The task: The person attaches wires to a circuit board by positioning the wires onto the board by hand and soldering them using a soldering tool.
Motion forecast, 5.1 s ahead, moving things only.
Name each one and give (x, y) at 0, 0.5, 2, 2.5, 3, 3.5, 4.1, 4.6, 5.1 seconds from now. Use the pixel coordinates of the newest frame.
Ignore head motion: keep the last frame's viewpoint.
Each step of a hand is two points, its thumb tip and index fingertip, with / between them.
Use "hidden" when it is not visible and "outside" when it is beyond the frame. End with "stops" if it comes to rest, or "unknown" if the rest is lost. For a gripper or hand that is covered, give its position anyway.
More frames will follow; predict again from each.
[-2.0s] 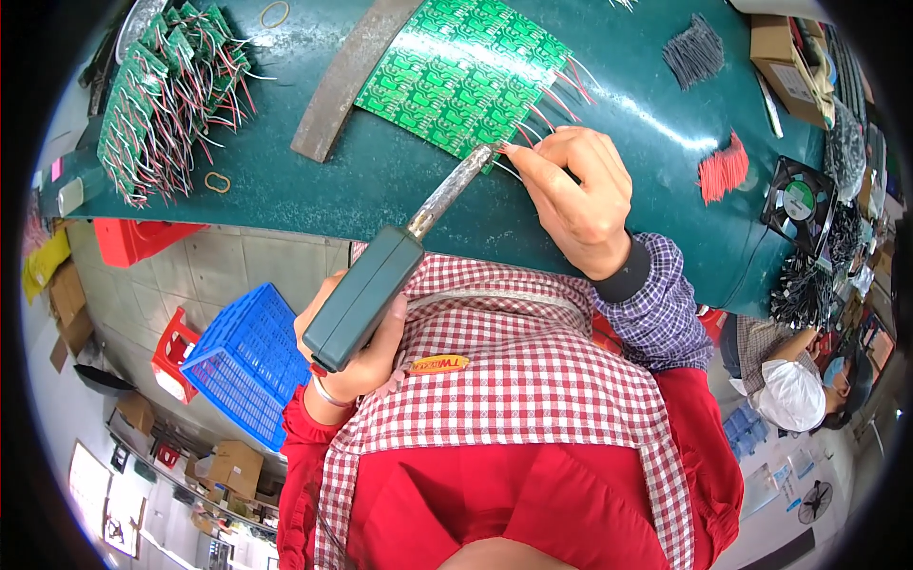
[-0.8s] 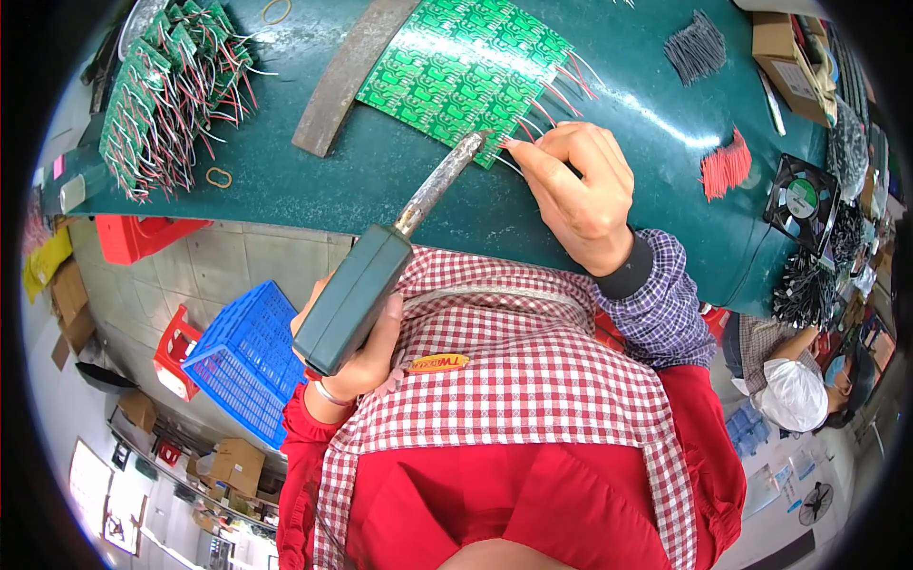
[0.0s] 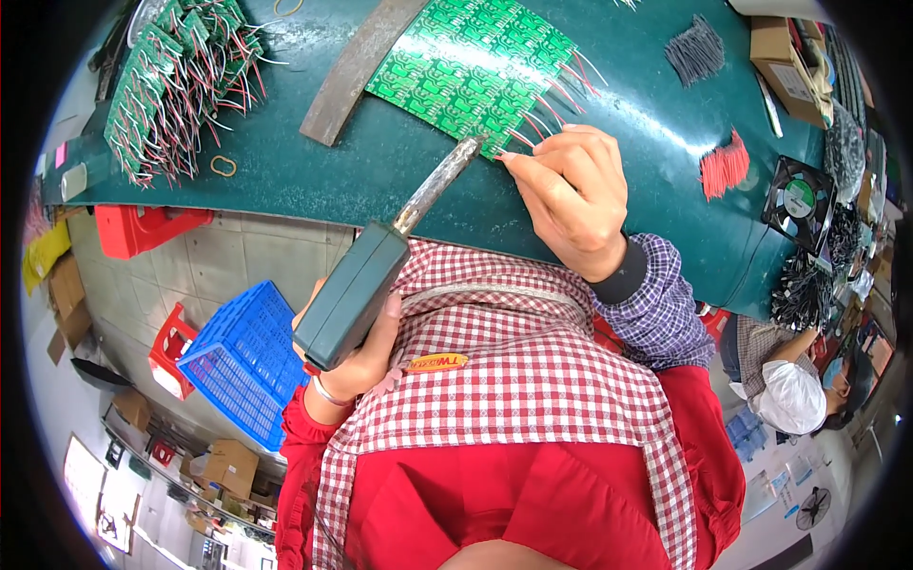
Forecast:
soldering gun: (361, 282) (368, 284) (365, 287) (356, 280) (301, 251) (297, 235) (303, 222) (298, 222) (324, 203)
short red wire: (501, 157) (497, 157) (498, 156) (501, 155) (528, 163) stops
left hand: (390, 303)/(378, 281) (391, 308)/(383, 287) (389, 307)/(382, 289) (388, 301)/(376, 276) (343, 262)/(322, 232) (346, 245)/(326, 210) (357, 234)/(329, 191) (355, 231)/(329, 192) (372, 218)/(348, 183)
right hand: (516, 169)/(515, 161) (516, 167)/(515, 160) (516, 167)/(514, 159) (518, 163)/(516, 157) (610, 139)/(620, 130) (710, 147)/(716, 145) (704, 128)/(718, 118) (674, 74)/(684, 69) outside

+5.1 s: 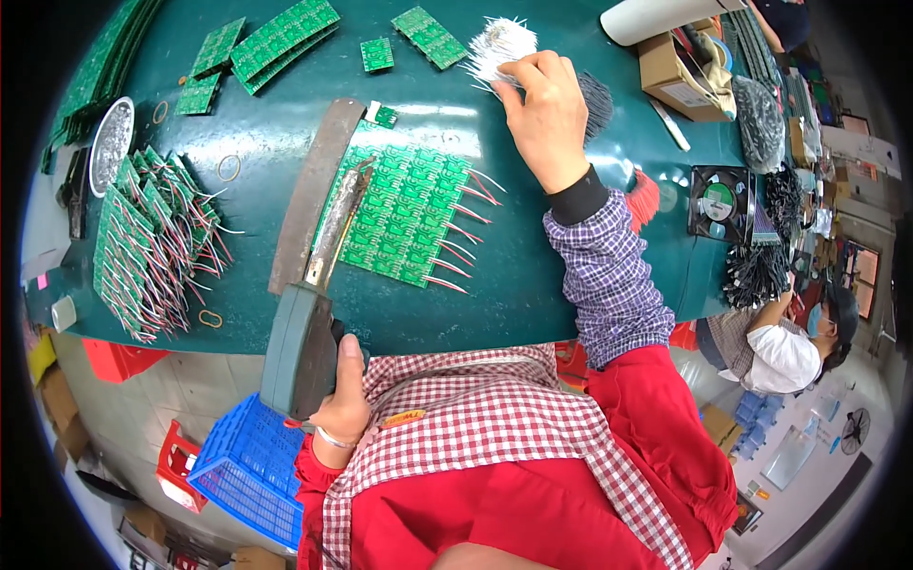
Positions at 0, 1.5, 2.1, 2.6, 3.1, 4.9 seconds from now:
soldering gun: (298, 336) (317, 323) (367, 320) (360, 323) (364, 307) (328, 321)
left hand: (340, 341)/(313, 316) (354, 333)/(329, 305) (394, 339)/(378, 320) (394, 340)/(377, 323) (396, 327)/(378, 311) (360, 336)/(340, 309)
right hand: (500, 85)/(504, 77) (567, 140)/(572, 134) (479, 200)/(485, 193) (483, 199)/(491, 195) (488, 192)/(495, 188) (611, 213)/(612, 209)

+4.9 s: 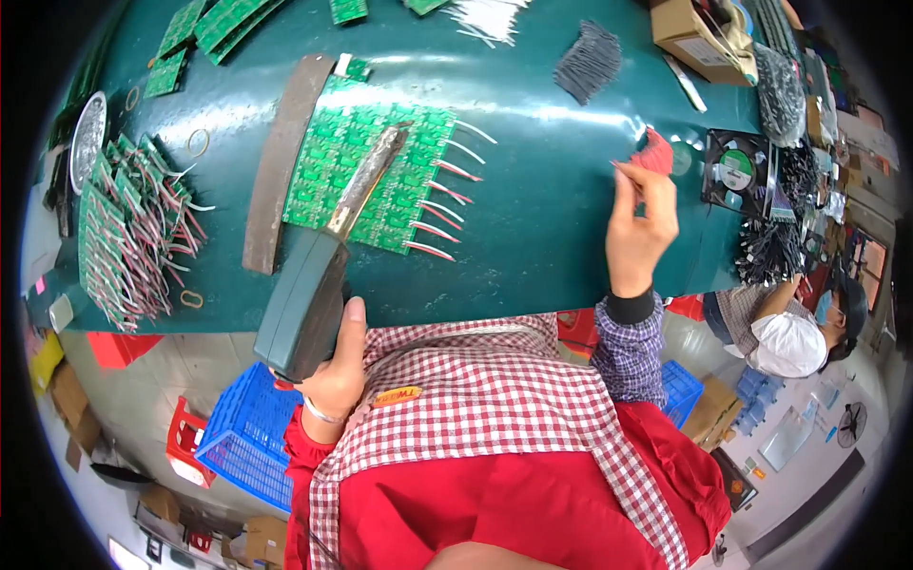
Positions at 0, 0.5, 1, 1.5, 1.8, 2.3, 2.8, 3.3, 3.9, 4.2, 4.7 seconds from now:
soldering gun: (307, 289) (325, 308) (342, 295) (331, 307) (332, 318) (336, 318) (327, 334) (335, 331) (313, 334) (319, 344) (334, 346)
left hand: (342, 303)/(318, 275) (362, 329)/(337, 299) (377, 320)/(358, 303) (369, 326)/(349, 310) (368, 334)/(350, 318) (372, 336)/(353, 319) (363, 351)/(346, 333) (371, 349)/(352, 332) (348, 348)/(323, 318) (358, 358)/(342, 341) (366, 359)/(348, 345)
right hand: (617, 172)/(618, 167) (470, 177)/(475, 170) (469, 170)/(474, 171) (471, 182)/(478, 179) (465, 191)/(467, 182) (468, 189)/(475, 187) (458, 210)/(461, 209) (458, 211)/(465, 211) (618, 188)/(631, 182) (476, 221)/(482, 217) (455, 222)/(461, 221)

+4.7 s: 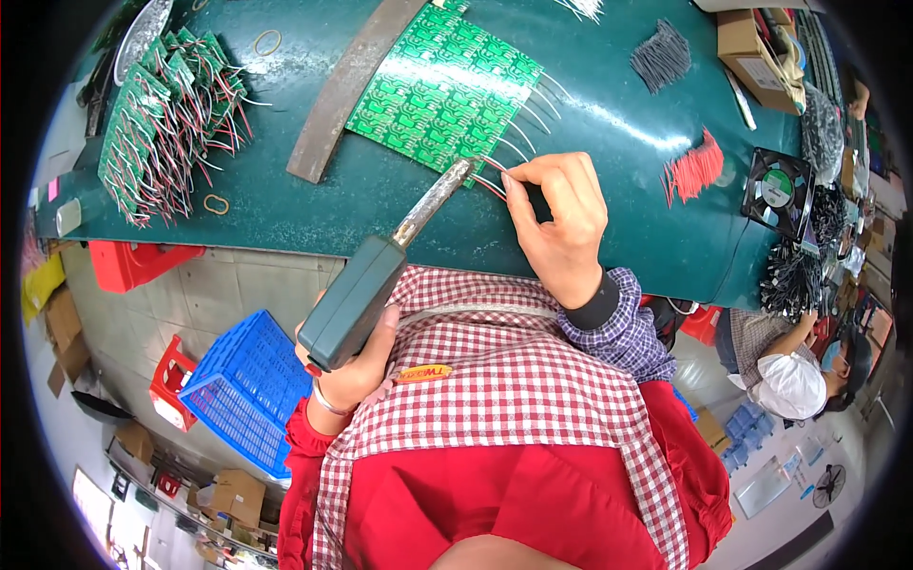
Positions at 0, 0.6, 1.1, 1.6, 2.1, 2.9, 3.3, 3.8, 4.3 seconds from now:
soldering gun: (358, 289) (360, 289) (349, 303) (352, 305) (346, 303) (304, 262) (308, 244) (327, 230) (334, 222)
short red wire: (489, 185) (489, 185) (485, 183) (485, 185) (558, 181) hidden hidden hidden hidden
left hand: (390, 309)/(374, 290) (394, 310)/(378, 290) (380, 324)/(367, 302) (384, 324)/(371, 304) (383, 327)/(367, 299) (350, 283)/(325, 249) (355, 266)/(326, 229) (374, 257)/(346, 215) unknown
right hand: (510, 181)/(519, 179) (513, 184)/(522, 184) (499, 197)/(507, 193) (500, 197)/(509, 198) (568, 193)/(576, 195) (663, 129)/(671, 124) (644, 67)/(651, 63) (648, 82)/(653, 81) (644, 82)/(650, 77)

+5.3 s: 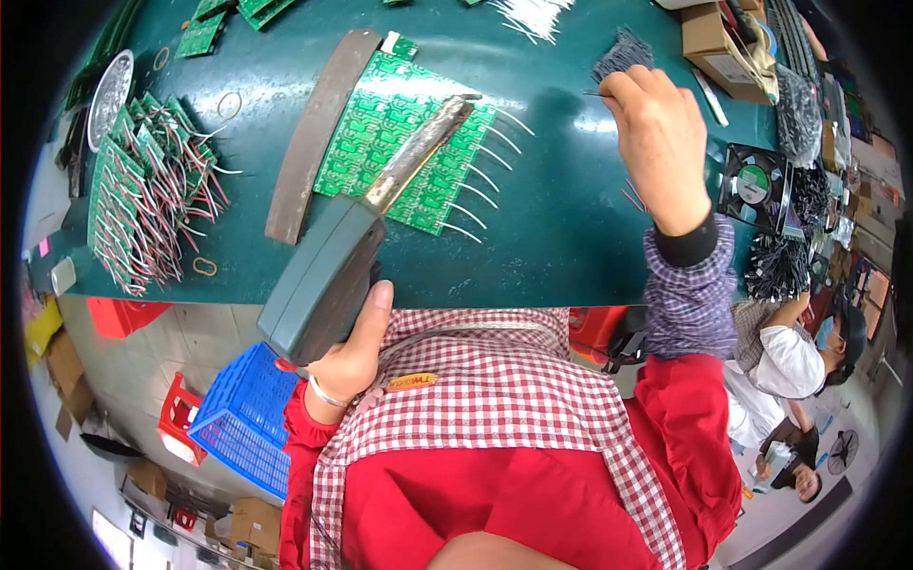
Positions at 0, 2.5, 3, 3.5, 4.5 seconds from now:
soldering gun: (328, 264) (360, 273) (364, 275) (340, 280) (285, 280)
short black wire: (595, 94) (484, 138) (481, 140) (484, 140) (490, 139)
left hand: (368, 298)/(345, 260) (395, 304)/(377, 283) (396, 304)/(379, 283) (373, 302)/(354, 274) (328, 295)/(304, 268)
right hand: (620, 106)/(614, 98) (501, 157)/(495, 143) (499, 158)/(493, 144) unknown

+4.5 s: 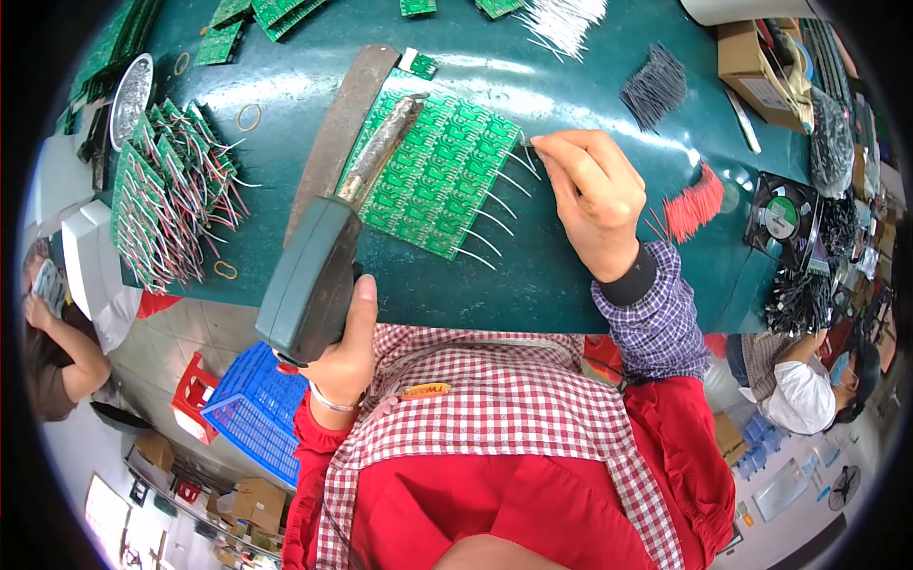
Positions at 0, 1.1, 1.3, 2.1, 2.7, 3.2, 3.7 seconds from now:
soldering gun: (314, 265) (181, 282) (304, 250) (347, 255) (371, 263) (384, 261) (382, 260)
left hand: (356, 283)/(334, 255) (240, 290)/(189, 247) (362, 280)/(329, 239) (395, 290)/(362, 245) (404, 293)/(384, 257) (409, 294)/(396, 261) (412, 293)/(398, 263)
right hand: (547, 152)/(543, 142) (561, 147)/(563, 139) (551, 154)/(555, 144) (539, 157)/(549, 153) (541, 158)/(545, 147) (542, 155)/(543, 146) unknown

